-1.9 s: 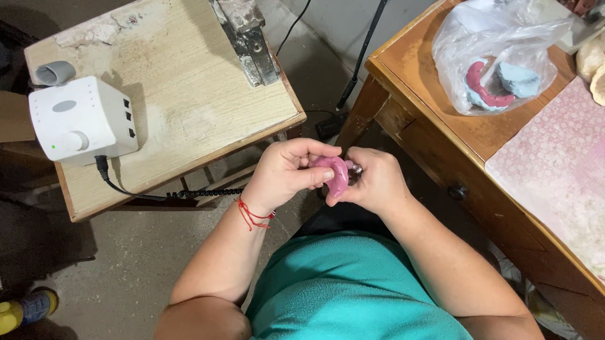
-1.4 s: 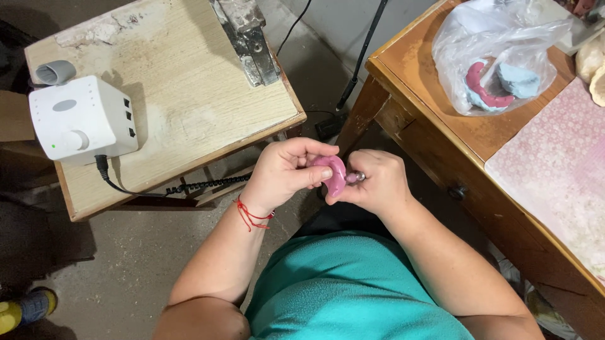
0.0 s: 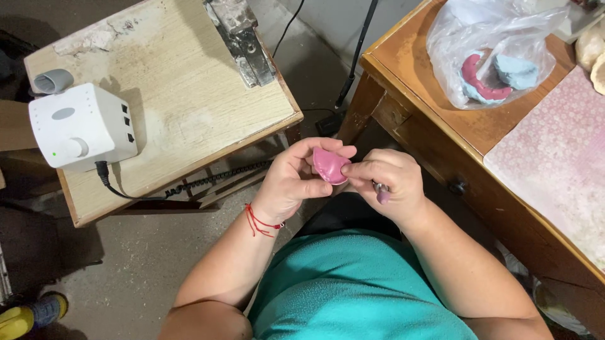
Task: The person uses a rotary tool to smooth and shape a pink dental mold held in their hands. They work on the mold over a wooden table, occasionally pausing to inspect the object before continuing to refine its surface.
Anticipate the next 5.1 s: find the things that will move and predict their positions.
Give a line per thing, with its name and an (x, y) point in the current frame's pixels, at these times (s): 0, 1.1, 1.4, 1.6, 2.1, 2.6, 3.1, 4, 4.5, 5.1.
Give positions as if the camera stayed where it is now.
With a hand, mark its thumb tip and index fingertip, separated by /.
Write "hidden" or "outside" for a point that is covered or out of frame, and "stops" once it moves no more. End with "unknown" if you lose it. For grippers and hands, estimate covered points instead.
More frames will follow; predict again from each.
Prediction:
pink full-palate dental mold: (330, 165) (324, 168) (323, 173) (324, 181) (324, 185) (319, 161) (321, 168) (323, 161) stops
rotary tool handpiece: (379, 187) (363, 166) (363, 167) (367, 171) (365, 175) (371, 165) (358, 181) (348, 176) (349, 173) (344, 177)
left hand: (336, 193)/(339, 142) (335, 188)/(335, 160) (329, 193)/(328, 163) (328, 201)/(330, 172) (323, 207)/(333, 173) (332, 168)/(340, 158) (328, 165)/(327, 157) (324, 158)/(313, 156) stops
right hand: (343, 170)/(341, 170) (329, 187)/(359, 163) (334, 174)/(356, 161) (341, 181)/(358, 164) (337, 194)/(354, 169) (342, 172)/(363, 164) (325, 187)/(350, 178) (317, 183)/(352, 180) stops

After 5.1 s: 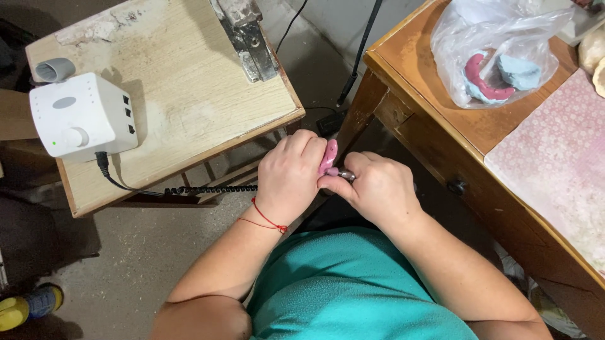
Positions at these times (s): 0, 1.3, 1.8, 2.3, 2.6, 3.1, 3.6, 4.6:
pink full-palate dental mold: (328, 156) (374, 119) (555, 167) (542, 161) stops
pink U-shaped dental mold: (480, 85) (480, 85) (480, 85) (489, 93) (483, 95) (487, 93) (505, 95) (558, 83)
rotary tool handpiece: (347, 175) (409, 181) (504, 233) (497, 214) (492, 206) (487, 193) (490, 171) (479, 165)
blue U-shaped dental cast: (482, 96) (482, 96) (482, 96) (487, 101) (478, 102) (477, 100) (488, 104) (497, 100)
left hand: (327, 158)/(319, 154) (375, 126)/(386, 105) (537, 158)/(565, 147) (466, 91)/(474, 87) (466, 93)/(471, 90) (474, 90)/(471, 85) (481, 91)/(490, 89) (527, 83)/(544, 73)
right hand: (320, 180)/(352, 176) (378, 210)/(398, 188) (506, 284)/(482, 236) (504, 251)/(480, 219) (491, 237)/(473, 213) (482, 194)/(467, 198) (499, 134)/(533, 99) (485, 124)/(507, 94)

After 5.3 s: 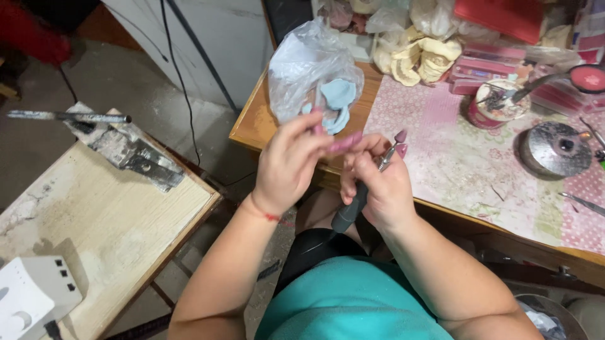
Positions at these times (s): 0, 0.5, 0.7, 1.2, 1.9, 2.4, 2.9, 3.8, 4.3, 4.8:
pink U-shaped dental mold: (340, 144) (257, 202) (246, 211) (233, 238) (246, 241) (250, 241) (251, 240) (244, 231) (247, 235) (241, 228)
rotary tool handpiece: (364, 187) (309, 216) (292, 226) (261, 228) (264, 227) (271, 227) (275, 226) (292, 226) (280, 227) (291, 225)
left hand: (324, 143)/(332, 135) (271, 209)/(235, 172) (261, 211)/(230, 178) (250, 240)/(232, 200) (260, 247)/(251, 199) (261, 248)/(257, 200) (262, 245)/(258, 199) (255, 229)/(252, 211) (256, 227)/(255, 211) (249, 221)/(249, 200)
right hand: (351, 157)/(352, 145) (274, 214)/(281, 211) (257, 225)/(265, 222) (258, 249)/(268, 236) (260, 246)/(270, 237) (269, 247)/(275, 238) (270, 244)/(277, 236) (281, 252)/(288, 232) (269, 259)/(277, 236) (277, 249)/(290, 230)

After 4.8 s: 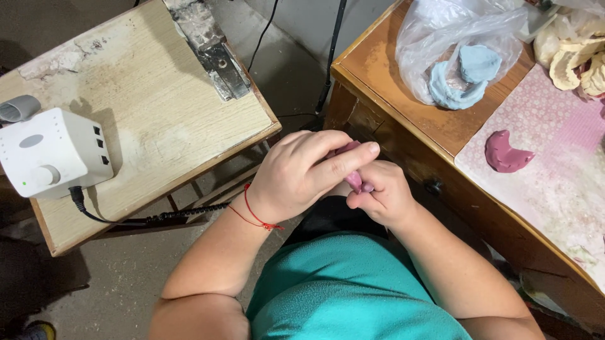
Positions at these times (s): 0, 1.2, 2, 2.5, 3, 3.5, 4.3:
pink U-shaped dental mold: (352, 174) (334, 174) (333, 180) (334, 173) (350, 161) (357, 171) (364, 170)
rotary tool handpiece: (367, 188) (379, 176) (368, 183) (384, 181) (375, 174) (370, 180) (371, 182)
left hand: (357, 168)/(377, 147) (344, 192)/(345, 136) (342, 197)/(347, 141) (350, 184)/(335, 141) (347, 179)/(352, 161) (346, 172)/(360, 167) (360, 182)/(369, 167)
right hand: (347, 206)/(358, 191) (354, 196)/(366, 181) (347, 211)/(360, 184) (358, 170)/(362, 184) (354, 183)/(355, 184) (343, 190)/(349, 185) (354, 196)/(351, 179)

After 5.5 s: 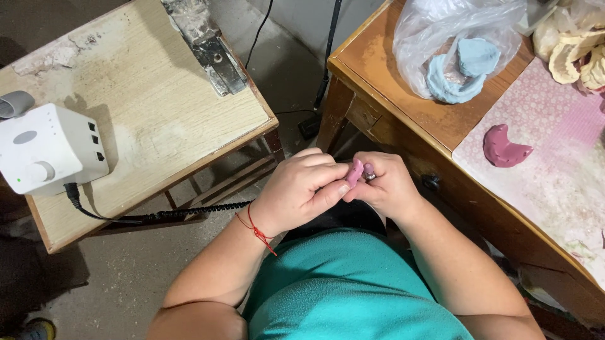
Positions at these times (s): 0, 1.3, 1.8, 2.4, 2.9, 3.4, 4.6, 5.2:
pink U-shaped dental mold: (354, 173) (348, 157) (352, 156) (354, 160) (357, 164) (359, 167) (355, 158) (354, 161)
left hand: (349, 181)/(359, 171) (340, 173)/(339, 186) (343, 175)/(345, 181) (344, 183)/(341, 183) (345, 187)/(343, 187) (348, 189)/(348, 185) (345, 178)/(360, 165) (348, 163)/(364, 165)
right hand: (336, 194)/(362, 182) (345, 177)/(362, 178) (339, 191)/(348, 180) (338, 197)/(345, 184) (337, 198)/(348, 187) (338, 201)/(353, 191) (333, 197)/(343, 179) (341, 214)/(350, 190)

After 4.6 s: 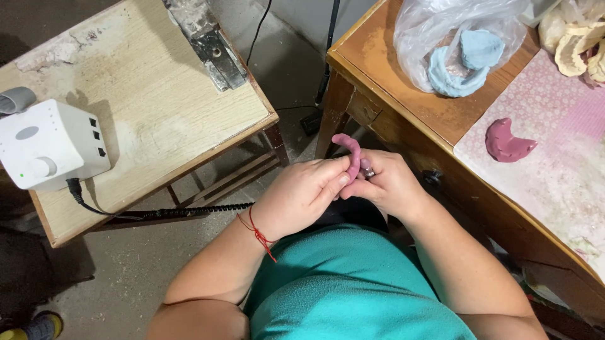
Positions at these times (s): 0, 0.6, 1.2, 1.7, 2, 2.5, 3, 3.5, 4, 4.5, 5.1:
pink U-shaped dental mold: (354, 154) (353, 157) (362, 158) (363, 157) (361, 157) (364, 157) (365, 156) (362, 151) (358, 149) (333, 163) (338, 168)
rotary tool handpiece: (369, 172) (364, 181) (367, 182) (368, 181) (362, 185) (371, 178) (367, 182) (372, 177) (370, 181) (371, 178) (365, 186)
left hand: (344, 174)/(359, 160) (347, 159)/(363, 161) (355, 165)/(374, 165) (356, 165)/(375, 164) (356, 164)/(373, 166) (358, 166)/(376, 165) (360, 165)/(377, 162) (362, 161)/(373, 159) (359, 158)/(365, 158) (339, 171)/(335, 141) (340, 173)/(335, 163)
right hand: (332, 193)/(342, 174) (340, 210)/(350, 185) (350, 213)/(343, 181) (353, 210)/(345, 183) (349, 211)/(343, 182) (353, 210)/(344, 172) (357, 209)/(342, 187) (352, 201)/(343, 171) (349, 195)/(353, 186) (344, 175)/(357, 192) (341, 202)/(359, 191)

